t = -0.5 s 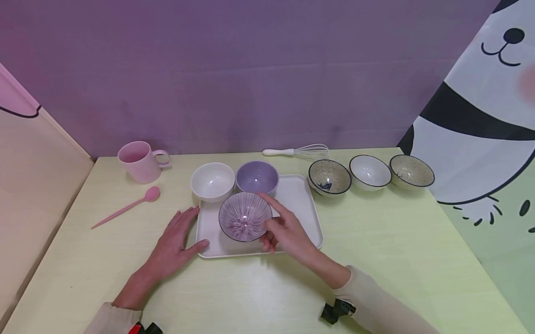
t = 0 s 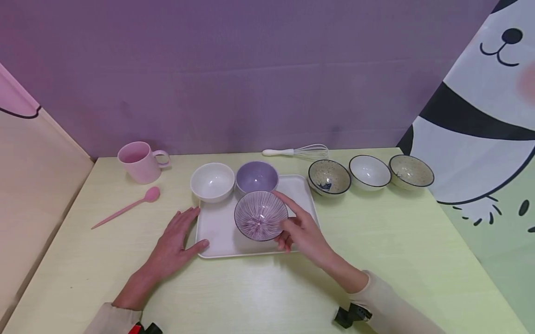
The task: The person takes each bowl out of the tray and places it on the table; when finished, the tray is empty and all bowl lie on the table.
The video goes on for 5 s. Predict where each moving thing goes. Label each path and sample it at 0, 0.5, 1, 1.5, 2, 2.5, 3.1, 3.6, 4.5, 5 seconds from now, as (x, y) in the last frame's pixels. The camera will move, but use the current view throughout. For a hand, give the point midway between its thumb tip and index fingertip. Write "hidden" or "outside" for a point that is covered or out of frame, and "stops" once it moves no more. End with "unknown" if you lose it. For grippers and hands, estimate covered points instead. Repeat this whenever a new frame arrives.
striped bowl: (261, 216) (288, 213) (318, 218) (355, 225) (380, 220) (397, 219) (417, 216) (427, 215) (434, 211) (434, 211)
right hand: (288, 206) (313, 204) (342, 209) (377, 217) (403, 214) (419, 213) (440, 213) (450, 216) (459, 214) (460, 214)

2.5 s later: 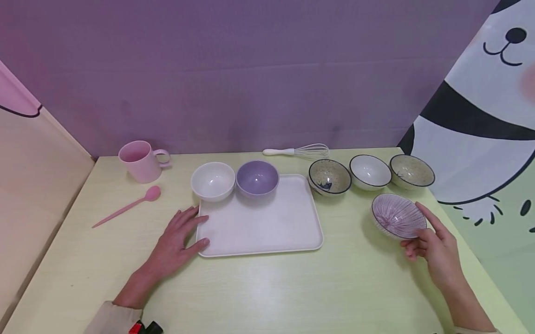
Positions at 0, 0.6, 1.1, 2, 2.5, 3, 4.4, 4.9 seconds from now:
striped bowl: (398, 218) (418, 215) (428, 215) (435, 211) stops
right hand: (420, 212) (440, 213) (451, 215) (460, 214) (461, 214) (461, 215) (372, 205) (334, 210)

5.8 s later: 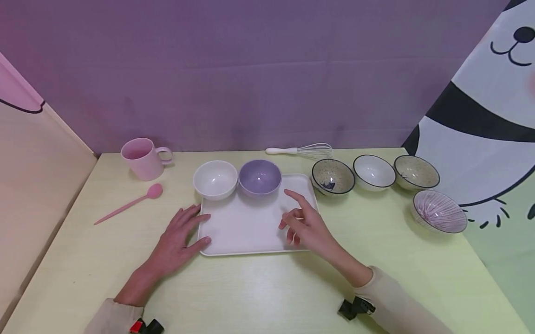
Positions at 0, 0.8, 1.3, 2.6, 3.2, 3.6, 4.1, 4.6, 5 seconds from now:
solid purple bowl: (260, 179) (260, 179) (260, 179) (259, 182) (265, 186) (271, 189) (278, 194) (293, 201) (309, 207)
right hand: (294, 202) (290, 182) (287, 173) (287, 177) (292, 181) (298, 183) (306, 188) (320, 196) (337, 201)

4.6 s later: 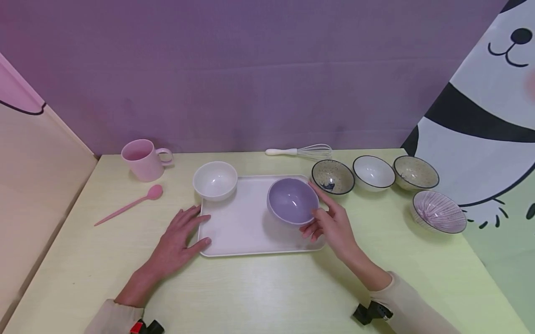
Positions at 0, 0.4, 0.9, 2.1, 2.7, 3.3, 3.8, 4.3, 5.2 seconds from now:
solid purple bowl: (293, 202) (309, 208) (329, 214) (374, 218) (383, 219) (390, 216) (393, 213) stops
right hand: (320, 197) (337, 202) (355, 208) (400, 216) (409, 217) (416, 214) stops

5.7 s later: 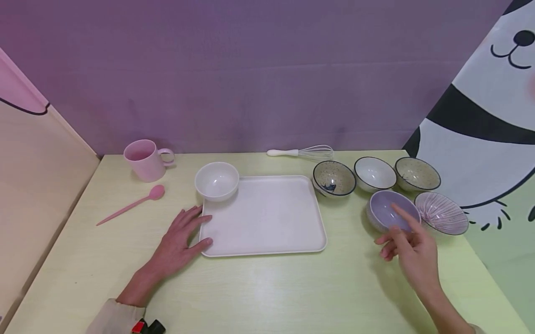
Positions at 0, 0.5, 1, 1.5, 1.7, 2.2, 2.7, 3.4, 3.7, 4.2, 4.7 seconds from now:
right hand: (395, 213) (365, 211) (330, 210) (299, 213) (292, 210) (276, 207) (265, 194) (259, 176) (254, 174) (252, 175) (246, 175)

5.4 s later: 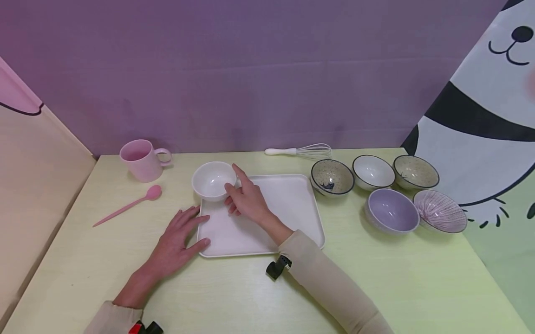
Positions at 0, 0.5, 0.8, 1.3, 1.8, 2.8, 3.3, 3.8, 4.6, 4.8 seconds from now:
plain white bowl: (215, 182) (216, 183) (219, 186) (227, 185) (237, 190) (274, 205) (295, 212) (315, 220) (342, 220) (344, 222)
right hand: (241, 174) (244, 176) (247, 177) (257, 177) (268, 182) (302, 197) (322, 205) (342, 212) (368, 215) (372, 216)

